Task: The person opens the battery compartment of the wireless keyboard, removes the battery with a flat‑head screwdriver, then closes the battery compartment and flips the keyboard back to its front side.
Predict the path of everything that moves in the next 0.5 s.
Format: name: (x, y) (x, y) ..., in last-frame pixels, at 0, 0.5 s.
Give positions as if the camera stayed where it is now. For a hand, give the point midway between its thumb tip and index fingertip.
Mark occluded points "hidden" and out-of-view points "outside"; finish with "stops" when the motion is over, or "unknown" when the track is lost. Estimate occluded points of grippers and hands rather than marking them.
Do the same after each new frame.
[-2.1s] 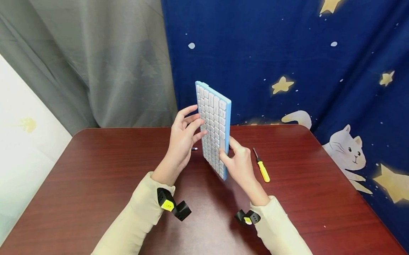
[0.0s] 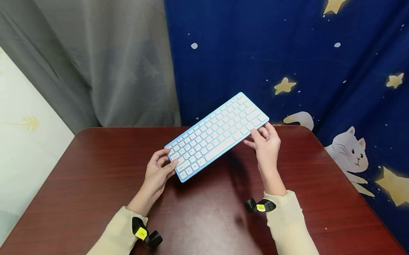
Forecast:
blue and white wireless keyboard: (216, 136) (207, 147)
left hand: (169, 156) (160, 156)
right hand: (253, 123) (249, 133)

